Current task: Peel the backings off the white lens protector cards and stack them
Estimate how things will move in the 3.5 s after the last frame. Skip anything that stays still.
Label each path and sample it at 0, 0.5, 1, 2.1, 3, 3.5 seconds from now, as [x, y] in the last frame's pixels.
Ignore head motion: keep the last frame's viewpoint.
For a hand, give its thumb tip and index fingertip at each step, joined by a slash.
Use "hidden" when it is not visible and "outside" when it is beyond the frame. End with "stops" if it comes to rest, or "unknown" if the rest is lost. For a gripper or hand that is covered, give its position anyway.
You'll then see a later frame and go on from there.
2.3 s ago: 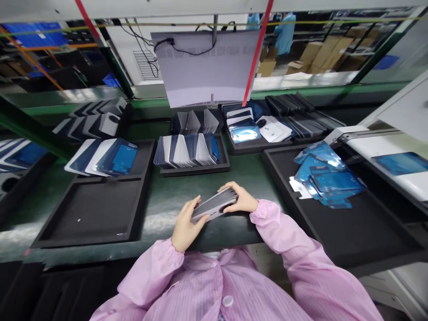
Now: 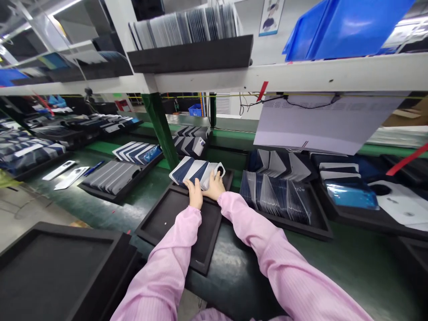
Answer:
left hand: [195, 179]/[186, 178] [198, 181]/[188, 179] [183, 170]/[181, 169] [192, 184]/[173, 166] [186, 187]/[177, 172] [189, 185]/[168, 169]

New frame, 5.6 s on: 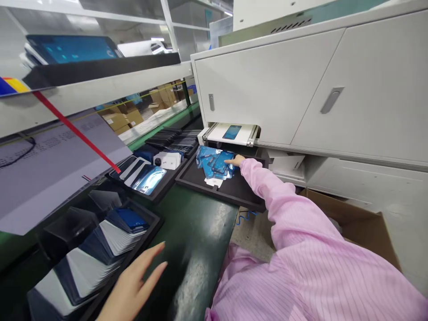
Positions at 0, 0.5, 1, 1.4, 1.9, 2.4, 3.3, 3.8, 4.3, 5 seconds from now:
large bunch of blue-backed white cards: [219, 166] [216, 167] [215, 168] [214, 168] [190, 184] [177, 218] [181, 216] [181, 214] [179, 215] [179, 219]
small bunch of blue-backed cards: [206, 155] [206, 155] [206, 155] [206, 155] [206, 155] [206, 155] [207, 160] [203, 157] [197, 171] [179, 209]
left hand: [158, 271]/[162, 249] [211, 195]/[209, 187] unknown
right hand: [226, 164]/[233, 163] [221, 163]/[222, 164] unknown

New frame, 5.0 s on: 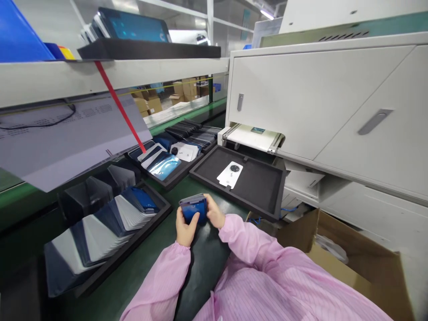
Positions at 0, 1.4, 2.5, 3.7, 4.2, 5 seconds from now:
large bunch of blue-backed white cards: [194, 210] hidden [179, 221] [142, 264] [158, 247] [165, 246]
white card with round lens hole: [230, 175] [198, 184] hidden hidden hidden hidden
right hand: [201, 211]/[192, 199] [206, 186]/[202, 181] [189, 245]/[177, 220] [166, 249]/[151, 248] [160, 278]/[134, 245] [170, 167]/[163, 158]

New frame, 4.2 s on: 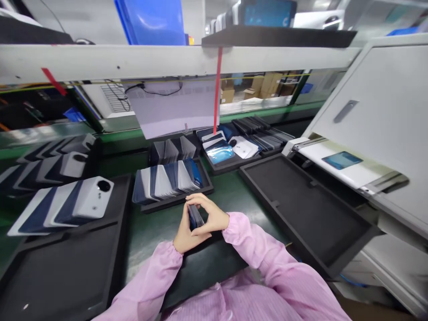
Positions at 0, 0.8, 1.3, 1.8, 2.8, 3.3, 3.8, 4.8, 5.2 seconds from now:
large bunch of blue-backed white cards: [195, 217] [198, 220] [199, 220] [187, 212] [197, 218] [197, 210] [199, 208] [189, 210] [186, 229]
few glossy blue-backed cards: [220, 153] [217, 151] [215, 152] [217, 164] [193, 222] hidden hidden hidden hidden
left hand: [209, 230]/[192, 200] [206, 227]/[195, 206] [206, 228]/[193, 204] [196, 222]/[186, 199] [211, 233]/[192, 204] [211, 231]/[192, 198] [207, 214]/[201, 198] [193, 217]/[178, 196] [169, 222]/[183, 217]
right hand: [190, 241]/[183, 204] [223, 158]/[221, 148] [224, 157]/[220, 150] [218, 165]/[216, 159] [207, 231]/[203, 217] [190, 227]/[190, 187] [214, 194]/[220, 188] [192, 235]/[182, 226] [198, 251]/[180, 249]

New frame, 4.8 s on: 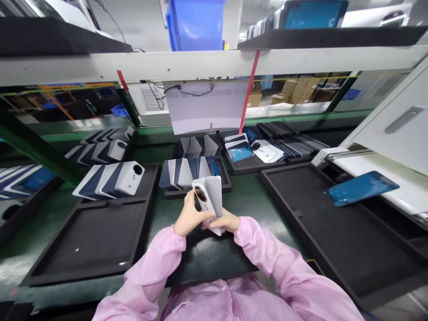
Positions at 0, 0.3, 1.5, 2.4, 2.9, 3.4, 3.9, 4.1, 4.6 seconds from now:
large bunch of blue-backed white cards: [209, 202] [205, 217] [204, 209] [205, 215] [205, 213] [208, 214] [210, 209] [205, 207] [200, 208]
left hand: [213, 208]/[200, 187] [192, 207]/[202, 207] [198, 210]/[200, 204] [199, 225]/[201, 219] [201, 221]/[182, 200] [201, 229]/[194, 203] [200, 212]/[191, 202] [191, 204]/[187, 197] [188, 203]/[181, 196]
right hand: [211, 223]/[201, 215] [215, 239]/[197, 235] [219, 227]/[204, 222] [219, 234]/[203, 229] [220, 229]/[204, 226] [222, 225]/[205, 224] [218, 222]/[208, 210] [218, 224]/[207, 214] [219, 230]/[204, 219]

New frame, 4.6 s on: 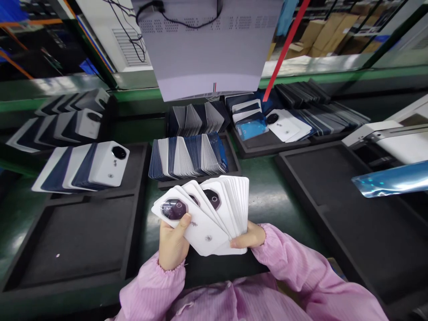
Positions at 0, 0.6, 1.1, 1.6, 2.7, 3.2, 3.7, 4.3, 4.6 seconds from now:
large bunch of blue-backed white cards: [206, 216] [212, 219] [216, 221] [215, 215] [208, 217] [209, 218] [221, 219] [218, 220] [216, 213]
left hand: [189, 211]/[178, 198] [199, 220]/[194, 209] [206, 225]/[185, 199] [214, 223]/[190, 195] [214, 220]/[192, 193] [215, 221]/[186, 194] [214, 223]/[217, 205] [220, 237]/[225, 211] [211, 234]/[222, 210]
right hand: [233, 249]/[211, 227] [239, 254]/[214, 236] [232, 257]/[215, 247] unknown

